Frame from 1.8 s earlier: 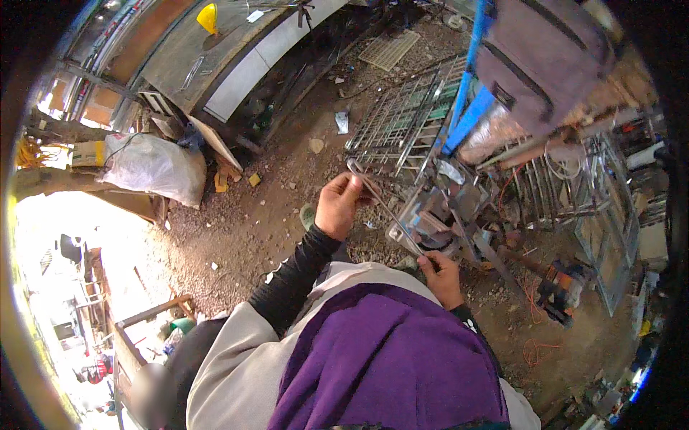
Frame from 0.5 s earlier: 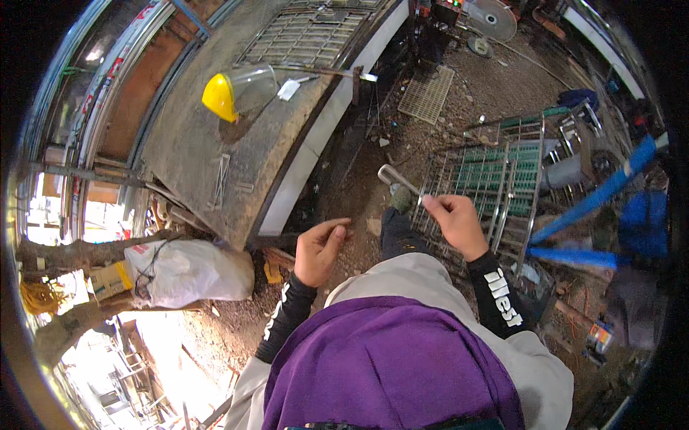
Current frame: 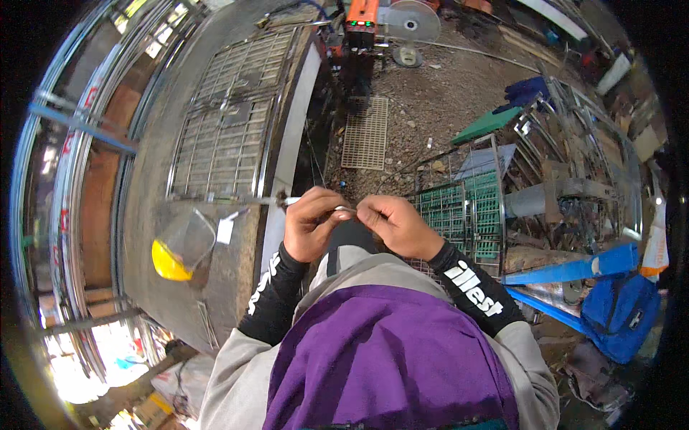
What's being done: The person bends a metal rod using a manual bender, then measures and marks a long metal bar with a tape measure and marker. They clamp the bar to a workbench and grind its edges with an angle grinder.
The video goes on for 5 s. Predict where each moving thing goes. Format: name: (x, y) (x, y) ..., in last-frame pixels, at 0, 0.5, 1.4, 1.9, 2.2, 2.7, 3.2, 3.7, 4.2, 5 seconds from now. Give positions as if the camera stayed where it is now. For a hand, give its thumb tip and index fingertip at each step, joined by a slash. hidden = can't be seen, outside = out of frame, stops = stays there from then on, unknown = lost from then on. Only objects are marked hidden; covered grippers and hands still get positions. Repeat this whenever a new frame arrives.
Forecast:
thin metal rod with hooked end: (346, 210) (398, 41) outside outside outside outside outside outside outside outside
left hand: (349, 213)/(346, 206) (399, 39)/(399, 38) outside outside outside outside outside outside outside outside
right hand: (359, 216)/(358, 219) (403, 40)/(405, 52) outside outside outside outside outside outside outside outside

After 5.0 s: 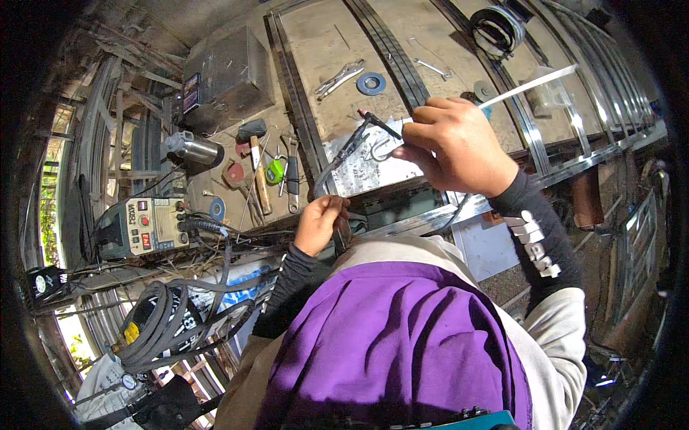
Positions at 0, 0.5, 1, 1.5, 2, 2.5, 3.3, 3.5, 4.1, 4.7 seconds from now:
thin metal rod with hooked end: (490, 102) (447, 135) (483, 151) (436, 153) (465, 148) (438, 177) (396, 208) (351, 198) (330, 208) (325, 198)
left hand: (338, 201)/(348, 207) (347, 199)/(353, 203) (383, 212)/(388, 220) (388, 215)/(393, 223) (387, 202)/(401, 207) (348, 208)/(368, 211) (372, 200)/(380, 215) (255, 199)/(275, 209) (364, 208)/(371, 213) (268, 197)/(285, 192)
right hand: (404, 156)/(421, 144) (465, 123)/(452, 153) (418, 220)/(411, 209) (411, 218)/(404, 208) (423, 200)/(419, 189) (470, 127)/(453, 140) (410, 212)/(415, 207) (435, 197)/(439, 193) (421, 225)/(419, 224) (400, 231)/(399, 237)

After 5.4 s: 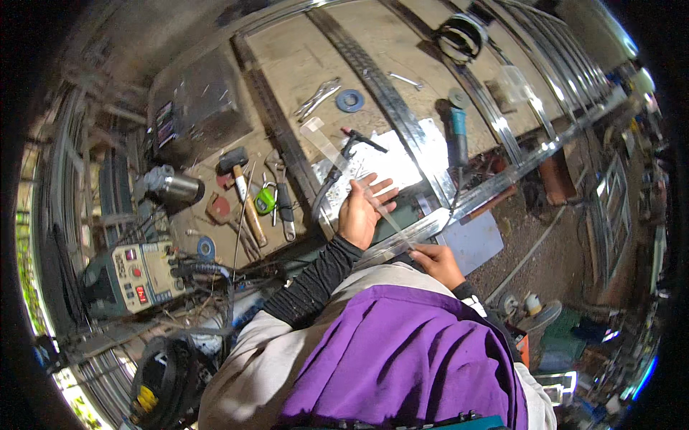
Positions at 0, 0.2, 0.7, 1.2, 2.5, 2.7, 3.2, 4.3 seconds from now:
thin metal rod with hooked end: (361, 188) (319, 172) (340, 199) (340, 206) (416, 239) (428, 234) (436, 217) (427, 208)
left hand: (352, 179)/(379, 177) (315, 168)/(335, 180) (331, 221)/(334, 224) (336, 225)/(334, 227) (432, 252)/(432, 268) (439, 240)/(436, 261) (447, 221)/(444, 238) (436, 210)/(433, 219)
right hand: (413, 252)/(411, 249) (409, 257)/(409, 242) (418, 261)/(420, 255) (483, 163)/(481, 162) (465, 159)/(463, 163) (465, 168)/(461, 171) (509, 104)/(506, 109) (471, 170)/(469, 170)

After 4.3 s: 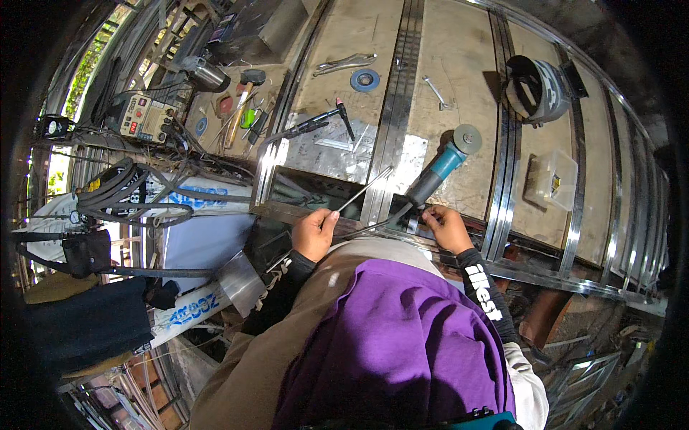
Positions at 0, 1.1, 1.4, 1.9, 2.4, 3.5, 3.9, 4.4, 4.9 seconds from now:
thin metal rod with hooked end: (340, 210) (319, 216) (307, 185) (298, 167) (300, 163) (300, 163) (300, 163) (300, 163) (333, 159)
green tape measure: (249, 117) (249, 117) (249, 117) (249, 117) (257, 118) (249, 122) (282, 205) (308, 222) (368, 283)
left hand: (336, 214)/(332, 220) (320, 214)/(318, 209) (304, 180)/(305, 176) (309, 160)/(314, 153) (260, 127)/(258, 111) (243, 126)/(243, 124) (286, 196)/(293, 199) (310, 209)/(308, 206) (336, 162)/(335, 158)
right hand: (424, 217)/(426, 217) (410, 234)/(417, 234) (371, 235)/(376, 235) (347, 246)/(355, 241) (340, 243)/(348, 240) (311, 218)/(321, 211) (277, 219)/(280, 185) (303, 233)/(322, 218) (369, 273)/(371, 277)

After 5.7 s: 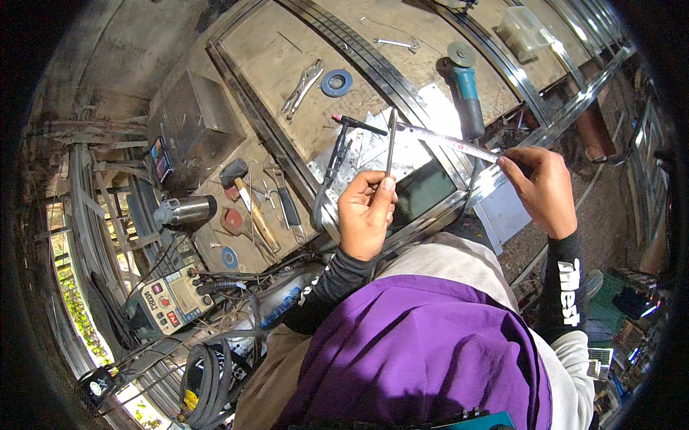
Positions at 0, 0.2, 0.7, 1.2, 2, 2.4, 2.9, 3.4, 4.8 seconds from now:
thin metal rod with hooked end: (390, 163) (386, 165) (396, 166) (396, 165) (388, 159) (324, 114) (363, 142) stops
green tape measure: (517, 167) (513, 170) (518, 164) (522, 152) (484, 195) hidden hidden hidden hidden
long flat metal bar: (587, 191) (587, 191) (587, 191) (587, 191) (587, 191) (587, 191) (587, 191) (587, 191) (552, 235)
left hand: (391, 181)/(391, 180) (388, 181)/(388, 180) (394, 184)/(396, 183) (397, 181)/(396, 178) (385, 177)/(385, 177) (318, 126)/(311, 129) (423, 135)/(423, 120) (468, 140)/(462, 123) (431, 99)/(424, 95)
right hand: (507, 163)/(511, 157) (504, 168)/(507, 162) (509, 160)/(514, 156) (512, 148)/(518, 141) (481, 206)/(472, 175) (488, 243)/(494, 225) (493, 286)/(495, 289) (493, 264)/(489, 267) (479, 279)/(477, 285)

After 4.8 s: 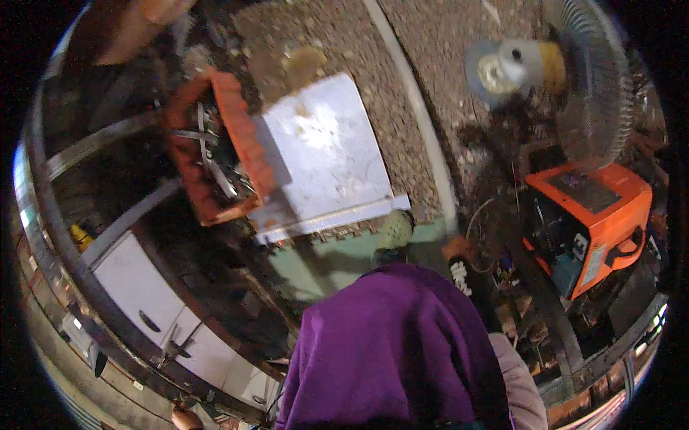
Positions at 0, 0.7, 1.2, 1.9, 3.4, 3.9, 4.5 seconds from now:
green tape measure: hidden (418, 329) outside outside hidden (354, 43) (334, 91)
left hand: (177, 399)/(177, 405) (198, 366)/(194, 367) (201, 392)/(182, 378) (263, 393)/(269, 388) (345, 412)/(347, 405) outside outside
right hand: (443, 240)/(452, 242) (380, 320)/(385, 298) outside outside (389, 209)/(389, 207) (316, 85)/(314, 76) (286, 137)/(304, 109)

